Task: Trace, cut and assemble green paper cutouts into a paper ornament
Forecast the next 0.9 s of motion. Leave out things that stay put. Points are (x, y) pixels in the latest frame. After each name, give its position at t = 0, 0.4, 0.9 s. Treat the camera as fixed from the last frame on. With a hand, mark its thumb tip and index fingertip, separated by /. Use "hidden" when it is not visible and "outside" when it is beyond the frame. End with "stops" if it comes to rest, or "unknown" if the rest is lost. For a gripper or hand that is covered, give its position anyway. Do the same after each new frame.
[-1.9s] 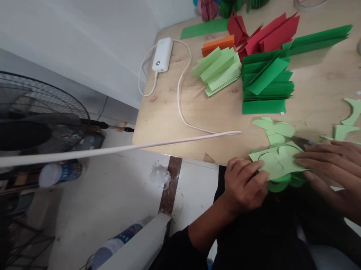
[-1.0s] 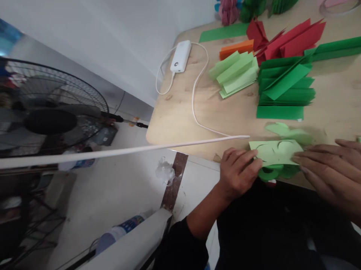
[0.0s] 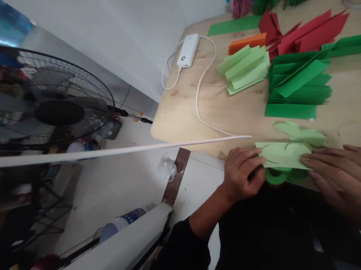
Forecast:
left hand: (264, 169)/(267, 162) (268, 172)/(269, 164) (273, 174)/(273, 167)

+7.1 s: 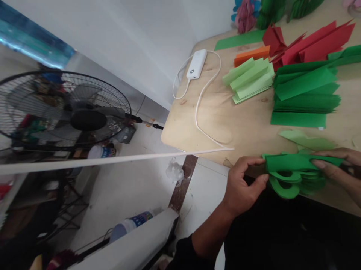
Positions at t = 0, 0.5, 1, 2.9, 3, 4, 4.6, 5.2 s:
layered green paper cutout ornament: (296, 172) (296, 172) (296, 173) (299, 178) (298, 178) (303, 186) (304, 188) (305, 190)
left hand: (268, 177)/(264, 162) (268, 178)/(262, 160) (268, 178)/(263, 162) (272, 180)/(273, 179) (272, 180)/(273, 179) (268, 188)/(275, 187) stops

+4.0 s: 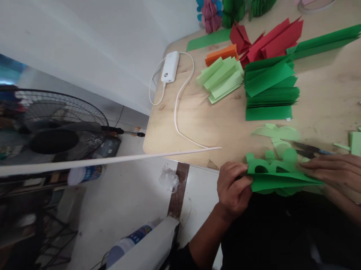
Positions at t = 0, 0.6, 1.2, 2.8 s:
left hand: (249, 184)/(255, 182) (249, 185)/(253, 181) (250, 186)/(253, 182) (245, 169)/(250, 166)
right hand: (322, 189)/(304, 173) (319, 189)/(305, 169) (319, 194)/(303, 175) (309, 182)/(290, 168)

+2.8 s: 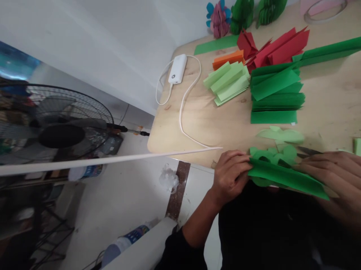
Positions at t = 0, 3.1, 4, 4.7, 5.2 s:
left hand: (249, 170)/(254, 168) (256, 175)/(253, 159) (257, 175)/(256, 168) stops
right hand: (312, 185)/(294, 171) (304, 168)/(289, 157) (304, 172)/(291, 165) (314, 174)/(295, 168) (318, 178)/(301, 168)

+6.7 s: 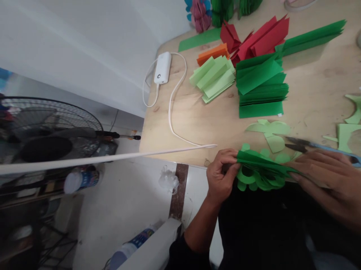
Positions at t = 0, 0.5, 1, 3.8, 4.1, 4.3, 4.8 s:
layered green paper cutout ornament: (263, 169) (264, 169) (264, 170) (275, 170) (275, 164) (272, 160) (267, 161)
left hand: (239, 164)/(239, 164) (238, 168)/(239, 169) (238, 172)/(239, 171) (253, 169)/(255, 170) (252, 160)/(252, 160) (250, 157)/(250, 157) (245, 156)/(244, 147)

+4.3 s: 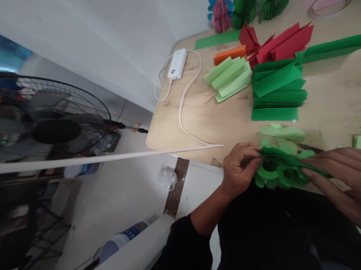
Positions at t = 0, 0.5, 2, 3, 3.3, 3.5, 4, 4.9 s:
layered green paper cutout ornament: (284, 165) (279, 165) (272, 172) stops
left hand: (262, 159)/(261, 159) (257, 158)/(256, 149) (250, 185)/(241, 171) (260, 183)/(249, 169) (263, 183)/(249, 167) (263, 182)/(249, 166) (265, 182)/(251, 164) (261, 179)/(250, 161)
right hand: (309, 178)/(302, 168) (303, 174)/(299, 168) (296, 175)/(291, 170) (293, 178)/(289, 174) (296, 177)/(291, 174) (294, 180)/(290, 173) (295, 180)/(291, 174) (296, 182)/(296, 183)

